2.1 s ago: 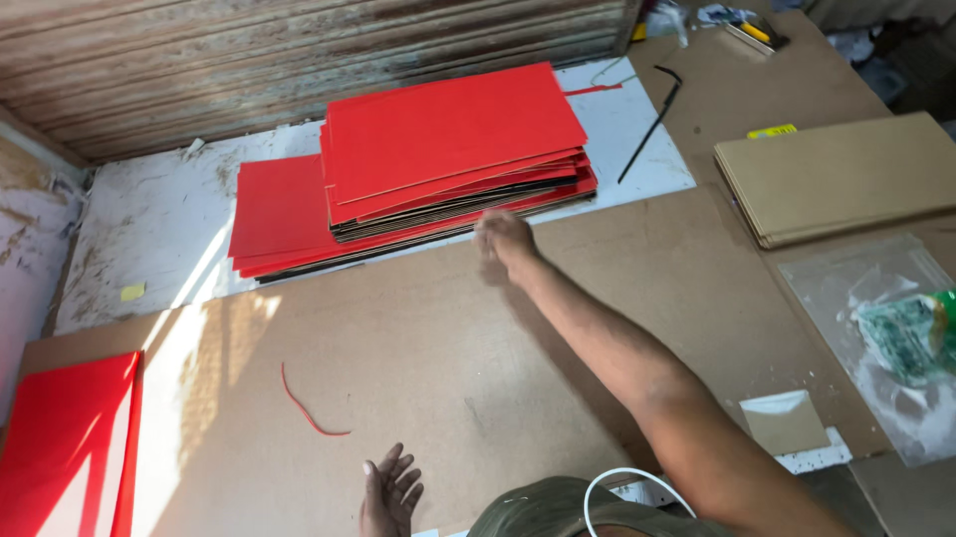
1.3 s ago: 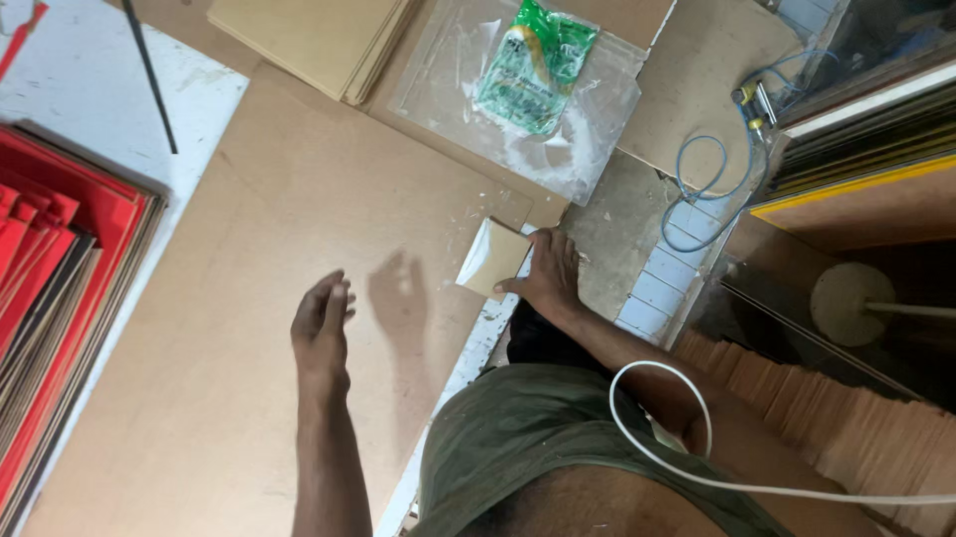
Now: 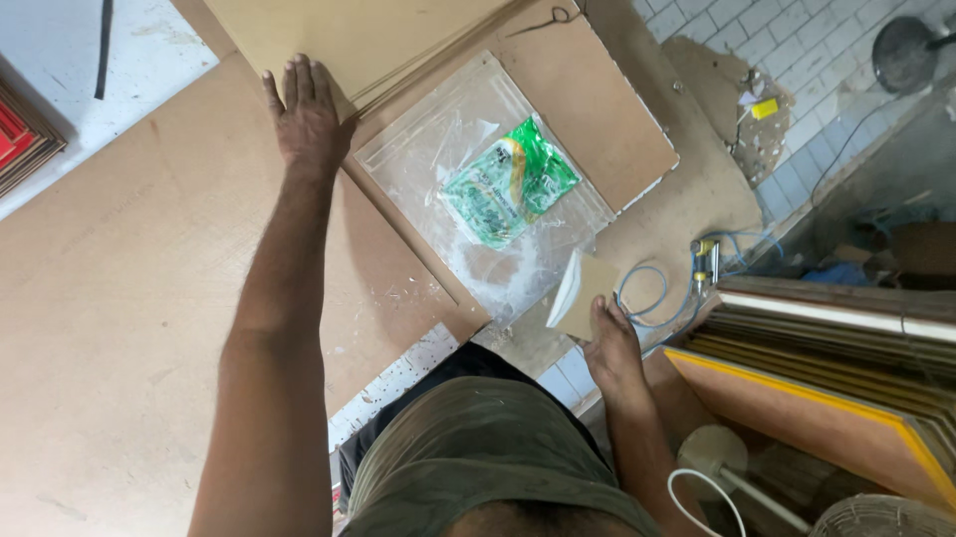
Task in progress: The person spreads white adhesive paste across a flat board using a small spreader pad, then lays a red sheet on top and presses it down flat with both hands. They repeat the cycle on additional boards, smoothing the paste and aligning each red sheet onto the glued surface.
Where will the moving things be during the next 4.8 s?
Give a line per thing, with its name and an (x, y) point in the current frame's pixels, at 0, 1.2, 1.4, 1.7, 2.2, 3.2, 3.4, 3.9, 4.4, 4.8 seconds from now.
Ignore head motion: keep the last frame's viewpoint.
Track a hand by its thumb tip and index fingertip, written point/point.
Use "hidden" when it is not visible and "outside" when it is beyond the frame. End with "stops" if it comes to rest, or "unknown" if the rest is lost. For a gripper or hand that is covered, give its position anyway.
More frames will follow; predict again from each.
small tan spreader pad: (583, 294) (444, 305) (369, 383) (249, 463) (252, 483) (320, 490) (279, 489) (259, 511) (199, 454) outside
tan rectangular board: (351, 30) (249, 391) (232, 417) (269, 397) (269, 397) (137, 442) (150, 437) (150, 429) stops
left hand: (359, 116)/(315, 53) outside/(209, 529) (139, 526)/(119, 514) (161, 497)/(128, 461) (170, 493)/(141, 457) outside (160, 530)/(139, 513) (163, 530)/(117, 484) stops
right hand: (600, 300)/(592, 283) (457, 323)/(450, 302) (381, 403)/(373, 384) (277, 483)/(266, 468) (273, 514)/(266, 501) (327, 517)/(330, 496) (293, 519)/(293, 502) outside/(273, 531) (213, 481)/(215, 473) outside

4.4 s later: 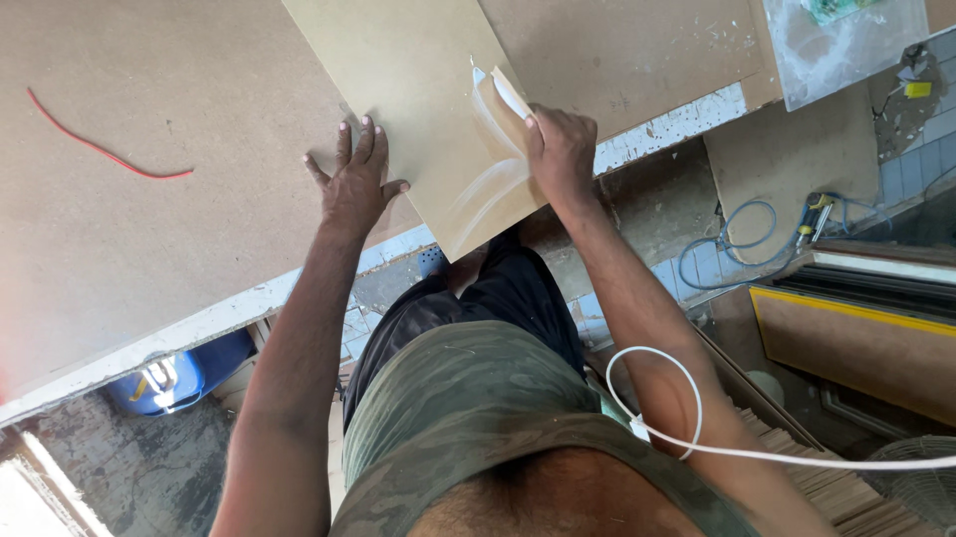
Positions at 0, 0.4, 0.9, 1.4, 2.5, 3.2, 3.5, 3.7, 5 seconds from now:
small tan spreader pad: (512, 97) (478, 242) (652, 166) (623, 110) (431, 237) (407, 240) (442, 209) (410, 298) (463, 276)
tan rectangular board: (421, 87) (421, 87) (513, 139) (533, 121) (425, 182) stops
left hand: (407, 192)/(379, 130) (408, 194)/(380, 132) (392, 184)/(363, 156) (378, 218)/(350, 157) (392, 224)/(349, 145) (376, 199)/(352, 148) (376, 201)/(352, 149) (375, 198)/(351, 147) (390, 218)/(363, 159)
right hand: (529, 121)/(527, 118) (509, 256)/(504, 250) (668, 180)/(657, 172) (640, 142)/(642, 125) (457, 267)/(451, 253) (440, 261)/(427, 249) (454, 247)/(449, 234) (444, 321)/(440, 313) (493, 295)/(479, 276)

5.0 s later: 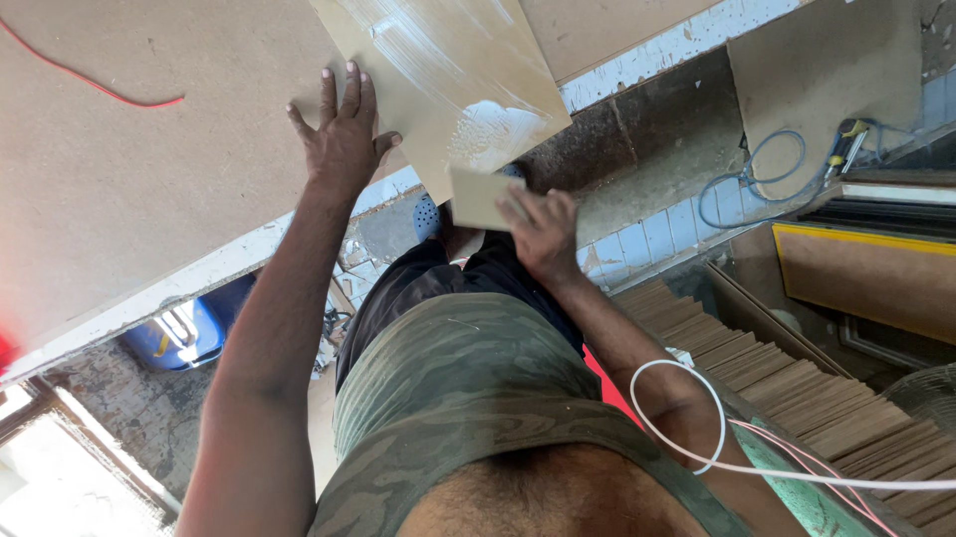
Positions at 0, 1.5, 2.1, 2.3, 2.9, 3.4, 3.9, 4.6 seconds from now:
small tan spreader pad: (484, 198) (683, 80) (642, 37) (617, 106) outside (552, 116) (544, 118) outside
tan rectangular board: (441, 52) outside outside outside outside (535, 20) stops
left hand: (400, 143)/(366, 76) (499, 161)/(476, 102) (453, 173)/(405, 132) (449, 177)/(402, 133) (453, 174)/(405, 132) (451, 176)/(397, 135) (450, 174)/(397, 132) (454, 171)/(400, 126)
right hand: (517, 218)/(501, 197) (699, 93)/(687, 84) (672, 67)/(663, 47) (661, 108)/(641, 98) outside (586, 111)/(576, 107) (577, 130)/(566, 124) outside

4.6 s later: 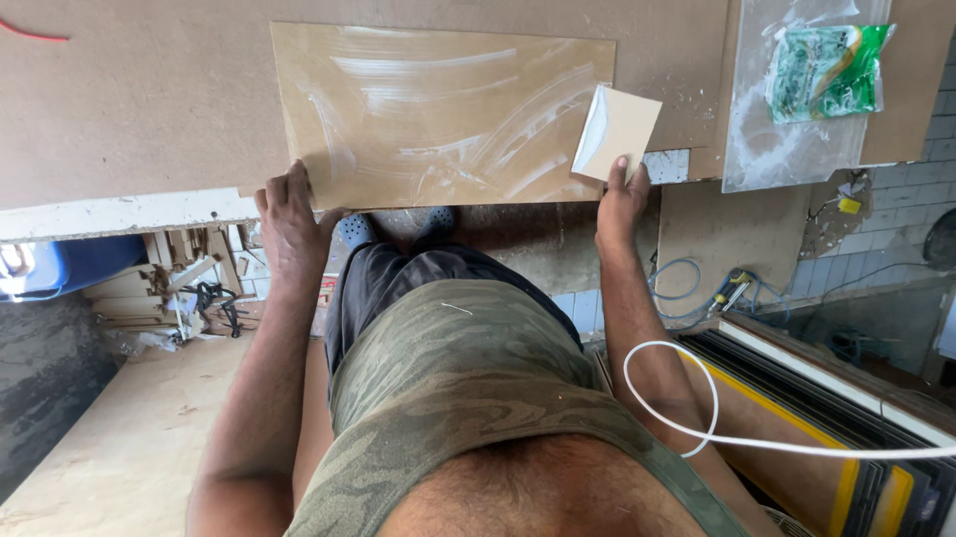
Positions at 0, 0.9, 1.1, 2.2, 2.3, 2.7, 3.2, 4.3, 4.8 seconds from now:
tan rectangular board: (448, 118) (402, 113) (402, 113) (402, 113) (402, 113) (402, 113) (402, 113) hidden hidden
thin red sheet: hidden outside outside (125, 437) (181, 403) (346, 282) (395, 144) (397, 121) (394, 121)
left hand: (346, 218)/(300, 161) outside outside outside outside (169, 271)/(162, 264) (204, 83)/(202, 78) (209, 45)/(211, 41) (193, 34)/(178, 13)
right hand: (619, 155)/(626, 148) (590, 194)/(586, 213) (560, 237)/(559, 251) (272, 289)/(261, 277) (337, 268)/(328, 258) (507, 218)/(510, 210) (554, 71)/(556, 65) (552, 30)/(556, 30) (554, 16)/(563, 20)

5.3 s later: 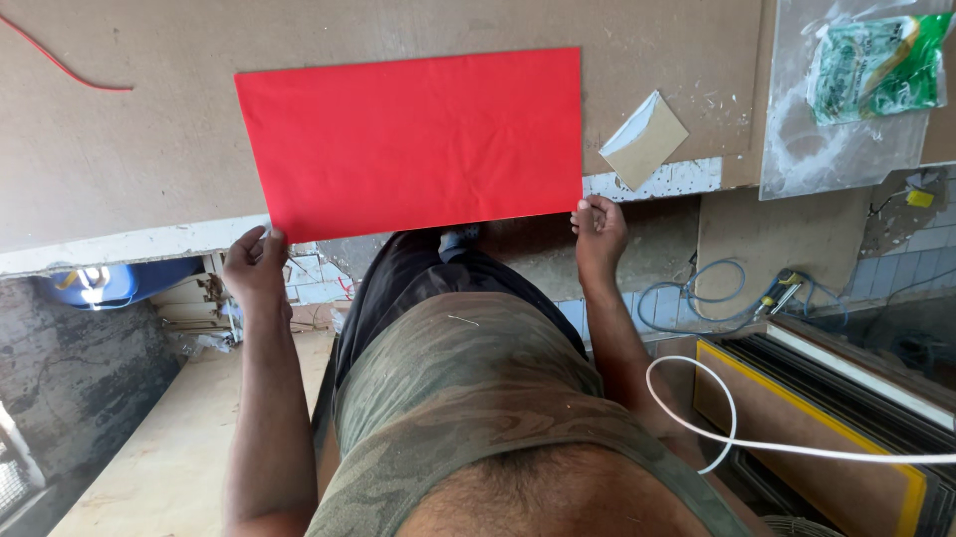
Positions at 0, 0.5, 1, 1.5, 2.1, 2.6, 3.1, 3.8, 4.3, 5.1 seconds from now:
thin red sheet: (418, 143) (397, 131) (353, 115) (375, 113) stops
left hand: (275, 232)/(263, 229) (234, 211)/(233, 209) (305, 174)/(268, 142) (462, 159)/(455, 101) (249, 100)/(207, 51) (247, 95)/(205, 50) (253, 98)/(202, 52) (238, 177)/(188, 137) (271, 95)/(219, 35) unknown
right hand: (581, 200)/(584, 197) (565, 194)/(566, 195) (526, 163)/(536, 159) (489, 107)/(504, 64) (269, 179)/(288, 96) (419, 78)/(493, 19) (469, 123)/(541, 81) (473, 125)/(544, 90) (354, 93)/(406, 13) (508, 190)/(573, 164)

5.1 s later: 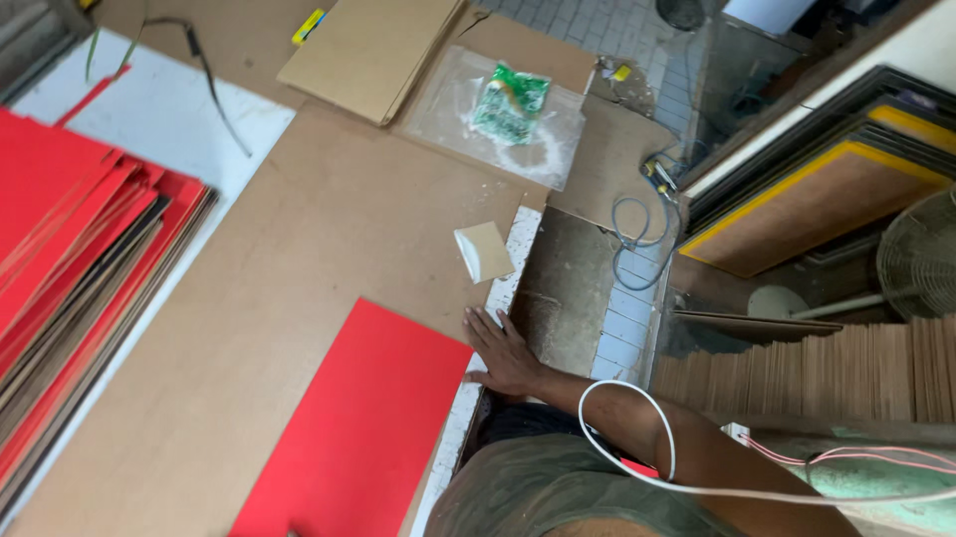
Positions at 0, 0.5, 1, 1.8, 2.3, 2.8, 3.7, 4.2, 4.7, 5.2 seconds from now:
small tan spreader pad: (484, 252) (484, 252) (484, 252) (484, 252) (485, 255) (520, 249) (550, 49) (577, 71) (606, 38) (516, 130)
thin red sheet: (356, 440) (376, 406) (393, 399) hidden hidden hidden hidden hidden hidden hidden
green adhesive packet: (511, 103) (511, 103) (511, 103) (511, 103) (511, 103) (511, 103) (511, 103) (513, 121) (511, 31) (456, 48)
right hand: (459, 375)/(465, 317) (463, 367)/(464, 344) (489, 354)/(496, 362) (580, 262)/(571, 270) (491, 283)/(537, 255) (534, 268)/(534, 263) (560, 65)/(557, 71) (586, 88)/(582, 95) (610, 60)/(605, 66) (523, 132)/(516, 130)

